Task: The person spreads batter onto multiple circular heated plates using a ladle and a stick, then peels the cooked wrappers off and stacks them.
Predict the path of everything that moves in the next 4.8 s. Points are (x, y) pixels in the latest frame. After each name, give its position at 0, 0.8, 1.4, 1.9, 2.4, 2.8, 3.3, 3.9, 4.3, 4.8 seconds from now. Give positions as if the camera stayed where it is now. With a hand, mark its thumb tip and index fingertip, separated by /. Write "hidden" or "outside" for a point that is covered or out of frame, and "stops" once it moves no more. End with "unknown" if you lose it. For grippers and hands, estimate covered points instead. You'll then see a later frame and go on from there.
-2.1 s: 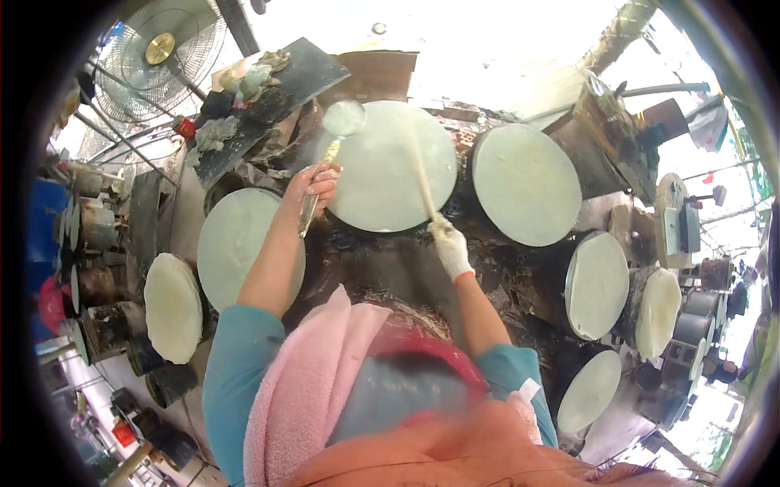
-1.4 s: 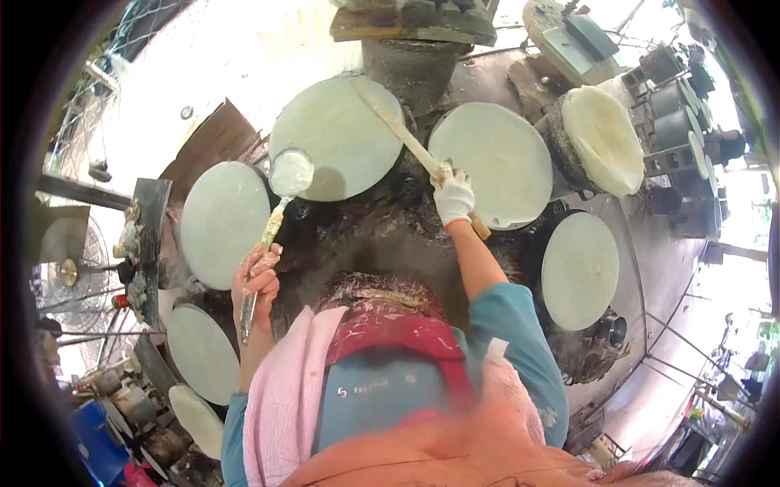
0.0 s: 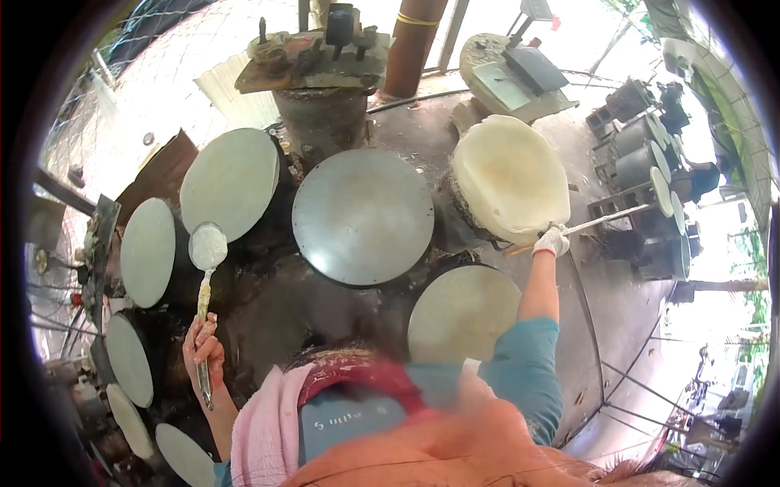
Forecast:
metal ladle with batter-coated handle: (204, 300) outside outside outside outside outside (262, 439) (379, 222) (346, 188) (286, 197)
long flat wooden stick: (587, 225) (248, 352) (293, 453) (340, 476) (278, 480) (272, 430) (373, 350) (412, 251) (390, 257) (392, 239)
left hand: (194, 318)/(207, 315) outside outside outside outside outside (264, 445)/(277, 451) (385, 231)/(386, 240) (340, 221)/(342, 206) (275, 229)/(280, 219)
right hand: (560, 222)/(560, 224) (301, 381)/(284, 357) (325, 459)/(311, 449) (361, 464)/(355, 455) (329, 479)/(311, 469) (319, 445)/(310, 431) (395, 398)/(396, 383) (408, 300)/(422, 289) (377, 275)/(382, 271) (392, 275)/(400, 268)

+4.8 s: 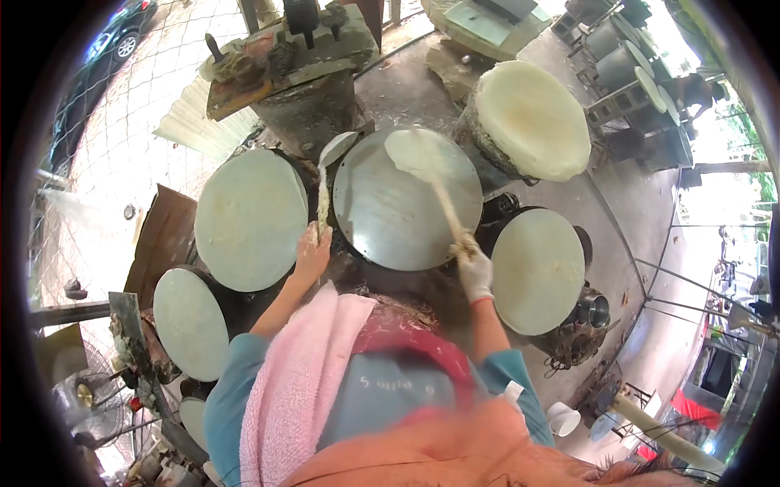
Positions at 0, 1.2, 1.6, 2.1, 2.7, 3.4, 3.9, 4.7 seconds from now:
metal ladle with batter-coated handle: (323, 203) (317, 259) (310, 267) (323, 225) (323, 252) (289, 284) (308, 299) (328, 297)
long flat wooden stick: (448, 209) (446, 171) (432, 167) (414, 192) (389, 256) (418, 251) (450, 226) (457, 228)
left hand: (324, 240)/(327, 228) (335, 279)/(329, 281) (325, 281)/(320, 283) (322, 244)/(312, 238) (324, 284)/(319, 279) (302, 309)/(301, 306) (327, 318)/(328, 321) (346, 319)/(343, 319)
right hand: (461, 245)/(465, 234) (476, 205)/(471, 198) (470, 194)/(463, 191) (460, 208)/(454, 202) (394, 261)/(389, 268) (419, 275)/(424, 272) (461, 250)/(464, 254) (458, 259)/(466, 240)

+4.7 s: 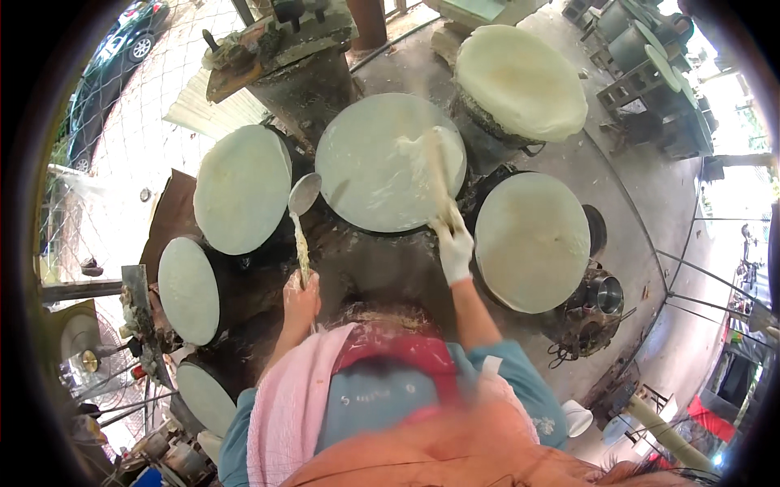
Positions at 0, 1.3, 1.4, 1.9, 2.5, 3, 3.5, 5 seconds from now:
metal ladle with batter-coated handle: (302, 252) (368, 188) (337, 202) (236, 247) (178, 291) (187, 331) (168, 324) (209, 180)
long flat wooden stick: (440, 189) (418, 202) (455, 194) (376, 206) (269, 141) (227, 133) (170, 126) (456, 63)
thin round pale wrapper: (243, 189) (243, 189) (243, 189) (243, 189) (243, 189) (236, 195) (187, 214) (528, 82)
left hand: (318, 276)/(317, 276) (364, 189)/(369, 188) (332, 203)/(336, 208) (239, 253)/(252, 258) (182, 301)/(190, 298) (191, 330)/(198, 325) (172, 331)/(180, 331) (206, 188)/(219, 191)
right hand: (441, 221)/(451, 202) (428, 241)/(423, 236) (455, 234)/(452, 229) (418, 248)/(419, 227) (284, 156)/(290, 153) (251, 153)/(246, 142) (200, 180)/(198, 158) (492, 103)/(492, 89)

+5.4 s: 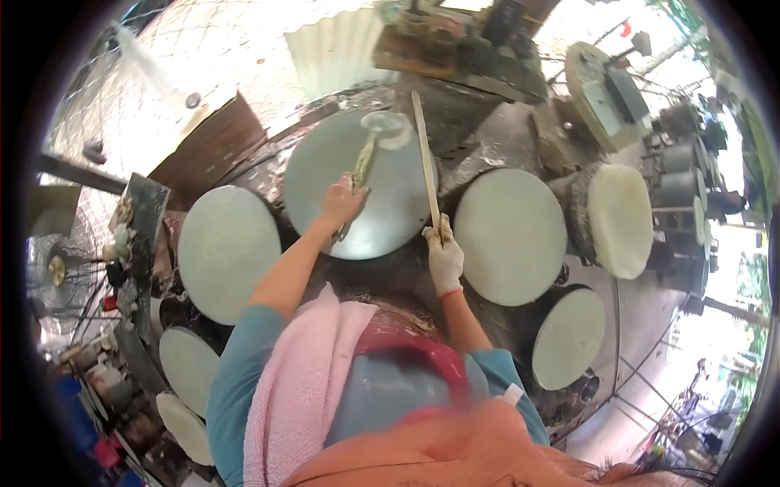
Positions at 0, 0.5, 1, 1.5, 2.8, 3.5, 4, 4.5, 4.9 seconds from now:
metal ladle with batter-coated handle: (362, 168) (261, 181) (266, 225) (271, 254) (285, 229) (275, 269) (268, 299) (295, 314) (305, 310)
long flat wooden stick: (428, 177) (422, 198) (388, 196) (376, 184) (363, 175) (318, 231) (345, 245) (397, 225) (400, 200)
left hand: (364, 195)/(351, 180) (278, 198)/(273, 194) (279, 244)/(273, 241) (289, 276)/(285, 266) (289, 247)/(284, 252) (288, 294)/(281, 290) (283, 319)/(280, 318) (313, 330)/(313, 331) (328, 329)/(328, 329)
right hand: (430, 230)/(445, 214) (426, 233)/(433, 218) (403, 228)/(403, 217) (415, 211)/(410, 203) (409, 178)/(400, 174) (326, 249)/(322, 259) (365, 268)/(369, 269) (418, 252)/(424, 250) (431, 235)/(439, 216)

